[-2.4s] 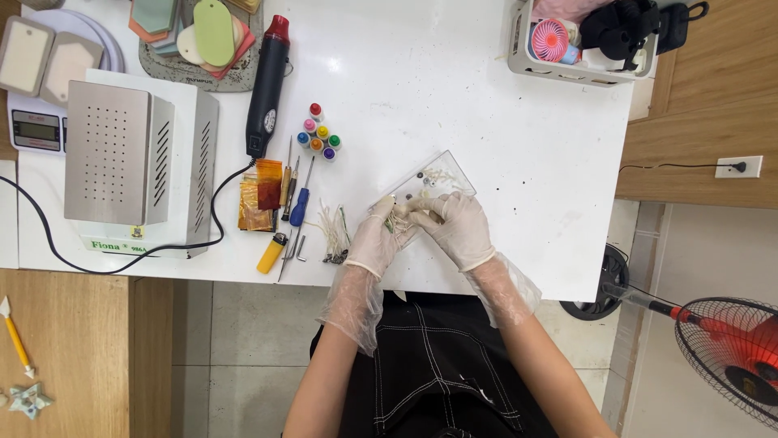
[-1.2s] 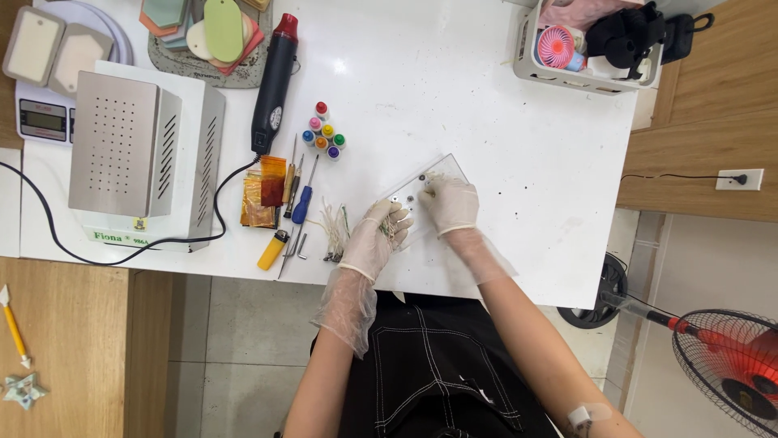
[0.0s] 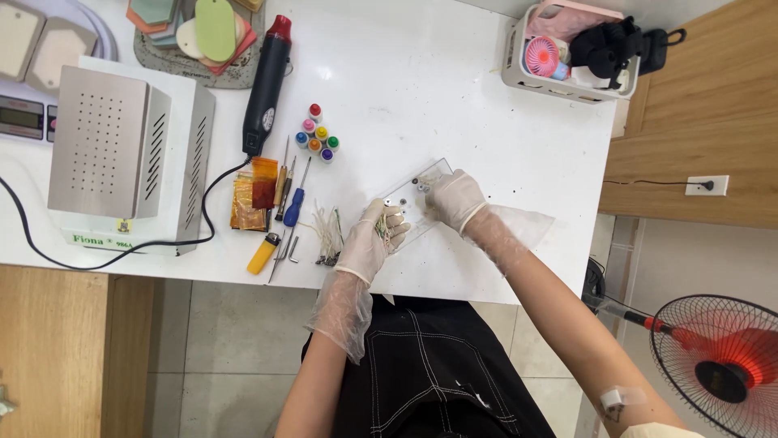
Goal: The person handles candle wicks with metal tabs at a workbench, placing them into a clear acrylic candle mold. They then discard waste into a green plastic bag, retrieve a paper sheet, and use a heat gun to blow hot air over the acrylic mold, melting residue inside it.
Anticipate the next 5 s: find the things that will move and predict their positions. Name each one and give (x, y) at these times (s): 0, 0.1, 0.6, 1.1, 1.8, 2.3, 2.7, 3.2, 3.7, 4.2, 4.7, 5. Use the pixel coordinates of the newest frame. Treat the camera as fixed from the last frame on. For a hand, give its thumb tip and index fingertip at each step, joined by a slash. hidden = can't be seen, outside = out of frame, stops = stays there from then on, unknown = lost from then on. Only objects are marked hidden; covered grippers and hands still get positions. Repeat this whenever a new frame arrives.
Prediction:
handful of short wick scraps: (383, 227) (382, 227) (384, 226) (388, 223) (398, 218) (391, 220) (375, 224) (375, 223) (372, 223) (382, 225) (356, 235) (363, 238)
left hand: (377, 200)/(396, 209) (374, 201)/(394, 210) (377, 199)/(398, 211) (381, 198)/(400, 207) (397, 194)/(405, 207) (387, 196)/(394, 205) (375, 194)/(382, 211) (370, 197)/(384, 209) (365, 199)/(384, 206) (371, 200)/(388, 211) (345, 208)/(360, 219) (352, 212)/(369, 221)
right hand: (437, 212)/(441, 207) (432, 213)/(432, 210) (432, 212)/(440, 203) (433, 206)/(442, 201) (433, 205)/(441, 205) (436, 211)/(441, 211) (429, 208)/(432, 204) (418, 206)/(425, 205) (424, 205)/(437, 214) (396, 223)/(402, 234) (389, 198)/(397, 199) (387, 196)/(396, 196)

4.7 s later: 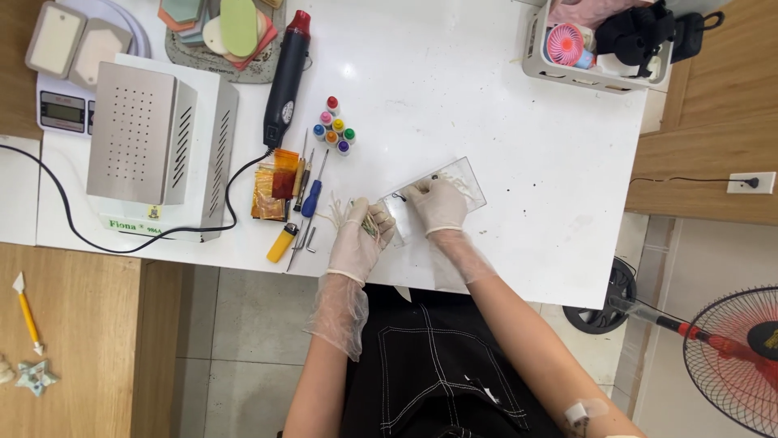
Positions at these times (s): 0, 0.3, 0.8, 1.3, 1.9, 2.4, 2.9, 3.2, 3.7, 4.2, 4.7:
handful of short wick scraps: (371, 226) (377, 229) (378, 229) (379, 230) (393, 222) (384, 230) (385, 228) (397, 220) (400, 219) (377, 220) (387, 226)
left hand: (360, 199)/(375, 210) (367, 203)/(384, 213) (368, 203)/(385, 213) (369, 204)/(386, 213) (383, 195)/(401, 208) (372, 205)/(390, 216) (373, 201)/(392, 213) (387, 193)/(412, 206) (389, 194)/(410, 207) (365, 192)/(383, 203) (374, 198)/(395, 211)
right hand: (404, 191)/(412, 191) (403, 188)/(412, 189) (410, 203)/(419, 208) (415, 197)/(424, 198) (404, 220)/(408, 220) (410, 183)/(418, 189) (425, 186)/(433, 187) (406, 222)/(409, 219) (418, 214)/(423, 216) (428, 201)/(433, 196) (411, 188)/(418, 186)

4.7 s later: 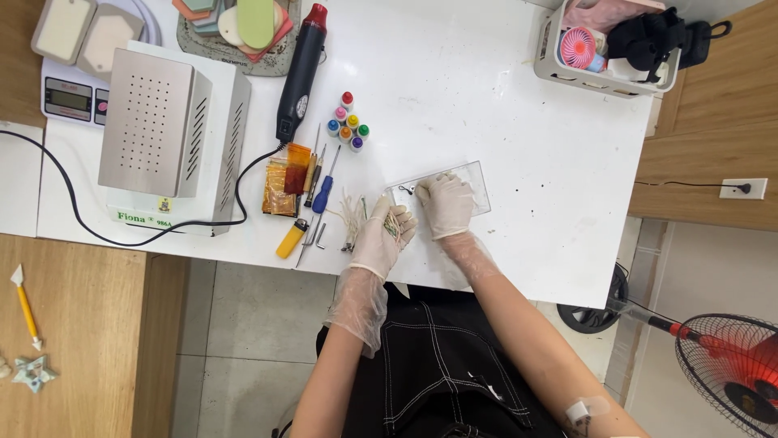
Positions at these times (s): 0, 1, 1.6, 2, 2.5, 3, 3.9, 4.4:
handful of short wick scraps: (394, 226) (399, 222) (400, 222) (421, 218) (397, 222) (401, 225) (422, 215) (403, 217)
left hand: (381, 198)/(401, 211) (388, 193)/(406, 206) (390, 197)/(408, 208) (415, 192)/(431, 206) (391, 196)/(406, 210) (390, 197)/(411, 211) (418, 188)/(438, 200) (396, 191)/(412, 204)
right hand: (417, 189)/(424, 187) (459, 200)/(461, 192) (448, 195)/(450, 193) (431, 223)/(430, 223) (483, 189)/(485, 183) (473, 186)/(471, 186) (434, 226)/(437, 217) (468, 212)/(468, 207)

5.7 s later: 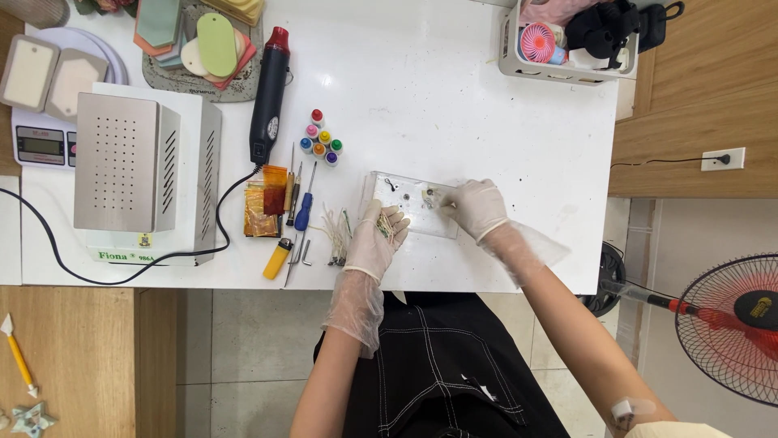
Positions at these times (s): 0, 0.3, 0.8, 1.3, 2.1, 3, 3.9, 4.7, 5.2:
left hand: (373, 201)/(393, 210) (385, 198)/(408, 206) (387, 208)/(404, 218) (378, 214)/(395, 223) (387, 205)/(405, 214) (380, 197)/(399, 205) (388, 202)/(405, 211) stops
right hand: (442, 212)/(445, 208) (438, 221)/(442, 218) (425, 247)/(426, 236) (429, 204)/(436, 195) (437, 224)/(440, 221) (444, 221)/(446, 215) (417, 222)/(421, 219) (441, 206)/(440, 195) (435, 208)/(439, 206)

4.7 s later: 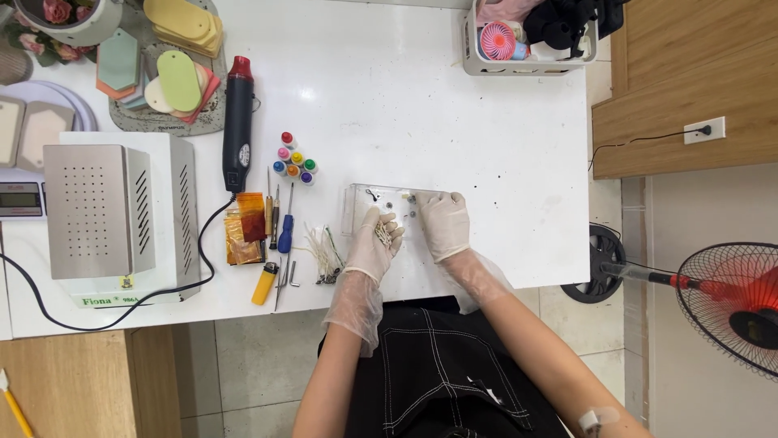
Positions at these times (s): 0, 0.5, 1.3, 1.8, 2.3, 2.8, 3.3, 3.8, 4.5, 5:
clear acrylic box mold: (394, 212) (394, 212) (394, 212) (394, 212) (394, 212) (394, 212) (440, 252) (471, 356) (335, 321) (326, 297)
handful of short wick scraps: (384, 234) (382, 236) (374, 244) (375, 244) (380, 245) (362, 308) (366, 372) outside hidden hidden
left hand: (372, 209)/(391, 217) (370, 211)/(389, 219) (360, 220)/(379, 227) (362, 222)/(382, 227) (364, 222)/(384, 229) (367, 286)/(365, 294) (367, 360)/(375, 368) (418, 435)/outside (337, 364)/(348, 373) (335, 299)/(342, 299)
right hand: (427, 207)/(424, 196) (421, 209)/(425, 206) (411, 206)/(421, 205) (389, 241)/(392, 235) (389, 256)/(398, 249) (439, 210)/(470, 190) (475, 225)/(487, 226) (510, 318)/(521, 315) (366, 306)/(373, 302) (362, 282)/(369, 279)

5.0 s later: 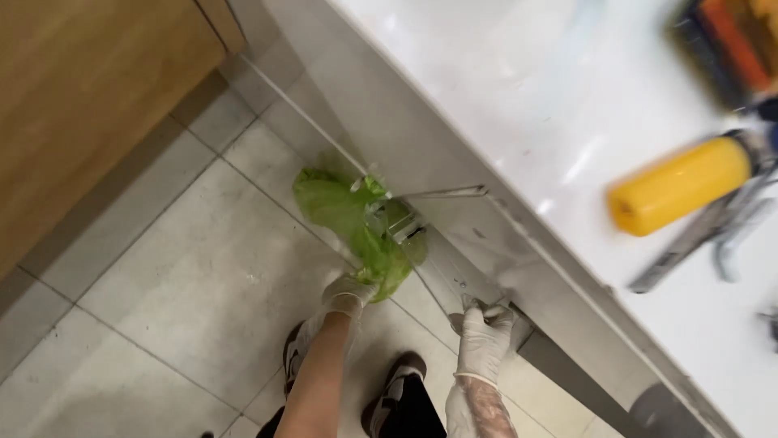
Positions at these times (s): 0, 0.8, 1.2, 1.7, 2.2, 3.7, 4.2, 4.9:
clear acrylic box mold: (447, 270) (370, 243) (369, 248) (385, 270) (436, 319) outside stops
green plastic bag: (361, 231) (342, 225) (349, 230) (357, 241) (343, 245) (425, 395) (406, 383) (438, 259)
white cabinet door: (334, 109) (334, 109) (334, 109) (334, 109) (334, 109) (334, 109) (334, 109) (362, 90)
left hand: (372, 281)/(375, 291) (345, 327)/(347, 328) (342, 327)/(348, 326) (343, 332)/(343, 333) (331, 317)/(333, 326) outside outside (395, 158)/(363, 167)
right hand: (470, 305)/(485, 312) (389, 280)/(399, 270) (405, 270)/(396, 257) (419, 302)/(413, 300) (501, 369)/(538, 373) outside/(618, 416) (528, 268)/(505, 252) (499, 311)/(504, 282)

